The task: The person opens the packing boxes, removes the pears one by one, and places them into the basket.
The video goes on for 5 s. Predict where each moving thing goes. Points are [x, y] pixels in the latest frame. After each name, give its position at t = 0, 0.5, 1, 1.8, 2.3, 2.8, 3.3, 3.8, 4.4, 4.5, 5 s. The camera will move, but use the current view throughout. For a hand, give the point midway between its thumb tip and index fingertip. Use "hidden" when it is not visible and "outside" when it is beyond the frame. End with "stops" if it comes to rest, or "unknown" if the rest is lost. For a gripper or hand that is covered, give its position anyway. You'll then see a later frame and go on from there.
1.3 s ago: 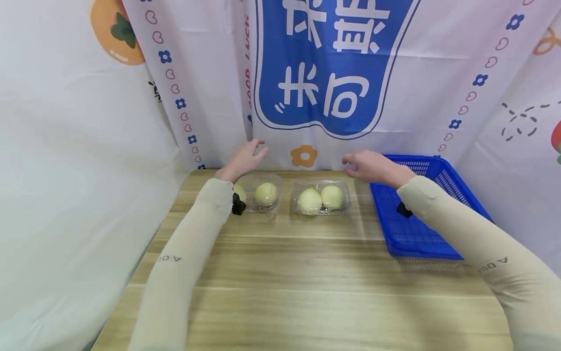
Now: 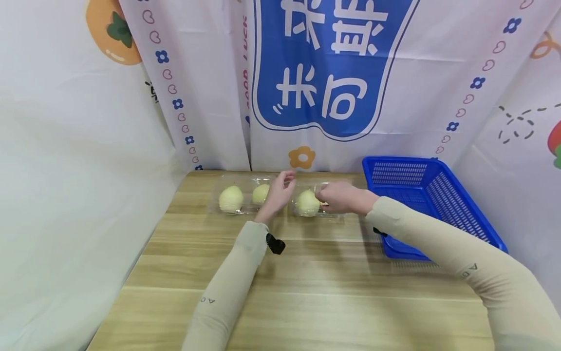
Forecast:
left hand: [288, 176] [293, 187] [288, 187] [286, 188] [285, 188] [283, 192] [284, 197] [284, 198] [287, 202] stops

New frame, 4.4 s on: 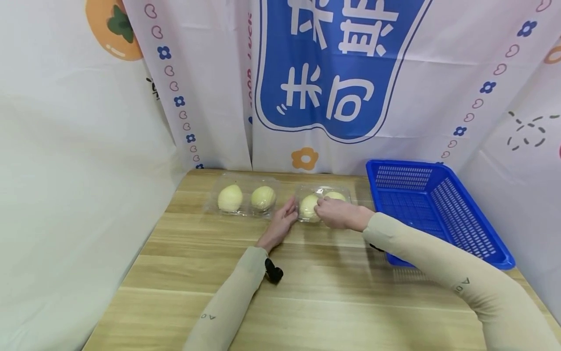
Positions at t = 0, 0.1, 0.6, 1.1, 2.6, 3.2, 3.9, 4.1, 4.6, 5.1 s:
right hand: [314, 214] [315, 214] [313, 216] [312, 216] [321, 177] [319, 162] [324, 163] [326, 163] [328, 159] [341, 159]

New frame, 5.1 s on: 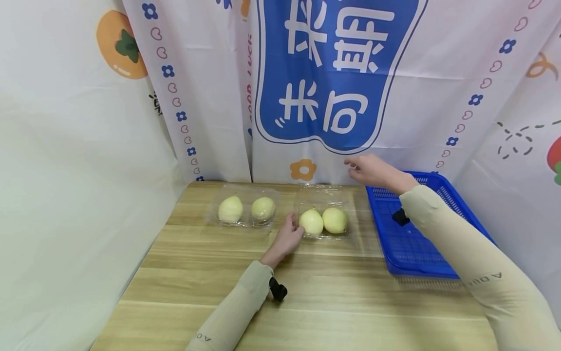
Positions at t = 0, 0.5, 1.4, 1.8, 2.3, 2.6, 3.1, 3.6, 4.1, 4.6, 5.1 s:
left hand: [290, 219] [296, 218] [314, 215] [320, 220] [331, 219] [333, 216] [332, 218] [332, 220] [334, 222] stops
right hand: [338, 168] [359, 168] [394, 176] [408, 182] [430, 189] [442, 196] [450, 206] [455, 211] [450, 213] [445, 210] [444, 210]

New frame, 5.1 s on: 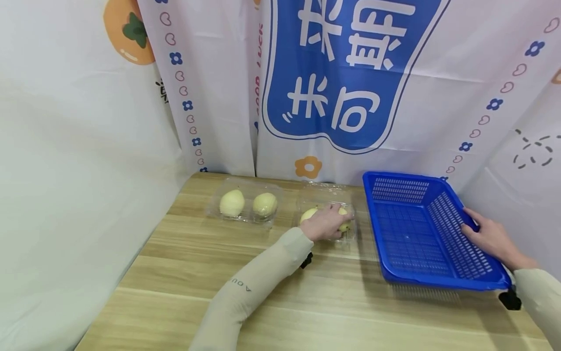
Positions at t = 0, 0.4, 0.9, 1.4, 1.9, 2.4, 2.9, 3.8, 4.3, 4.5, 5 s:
yellow pear: [342, 220] [342, 221] [342, 221] [342, 220] [343, 223] [346, 208] [359, 204] [403, 215] [408, 240] [407, 247] [403, 257]
left hand: [339, 225] [344, 222] [344, 224] [345, 217] [347, 209] [337, 188] [353, 185] [413, 212] [424, 238] [422, 246] [414, 259]

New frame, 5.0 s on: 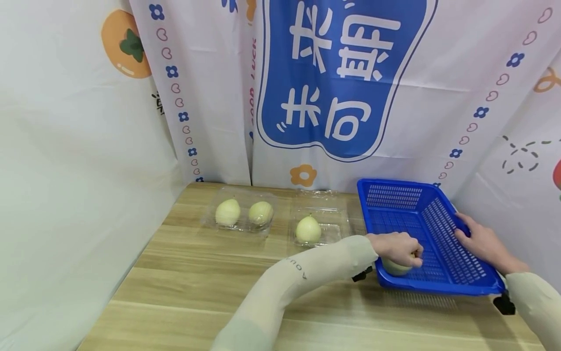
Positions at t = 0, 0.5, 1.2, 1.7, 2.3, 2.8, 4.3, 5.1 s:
left hand: [409, 264] [411, 264] [397, 230] [374, 220] [348, 213] [325, 213] [318, 235] [316, 233]

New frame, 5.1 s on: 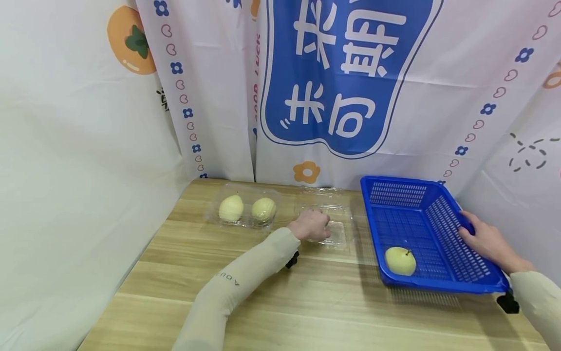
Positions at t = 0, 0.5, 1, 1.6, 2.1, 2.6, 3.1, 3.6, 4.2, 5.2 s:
yellow pear: hidden [316, 233] [324, 226] [344, 218] [363, 210] [401, 217] [434, 237] [449, 255] [441, 264] [432, 268]
left hand: [319, 230] [323, 225] [330, 219] [353, 213] [377, 206] [414, 217] [451, 237] [463, 261] [458, 277] [448, 281]

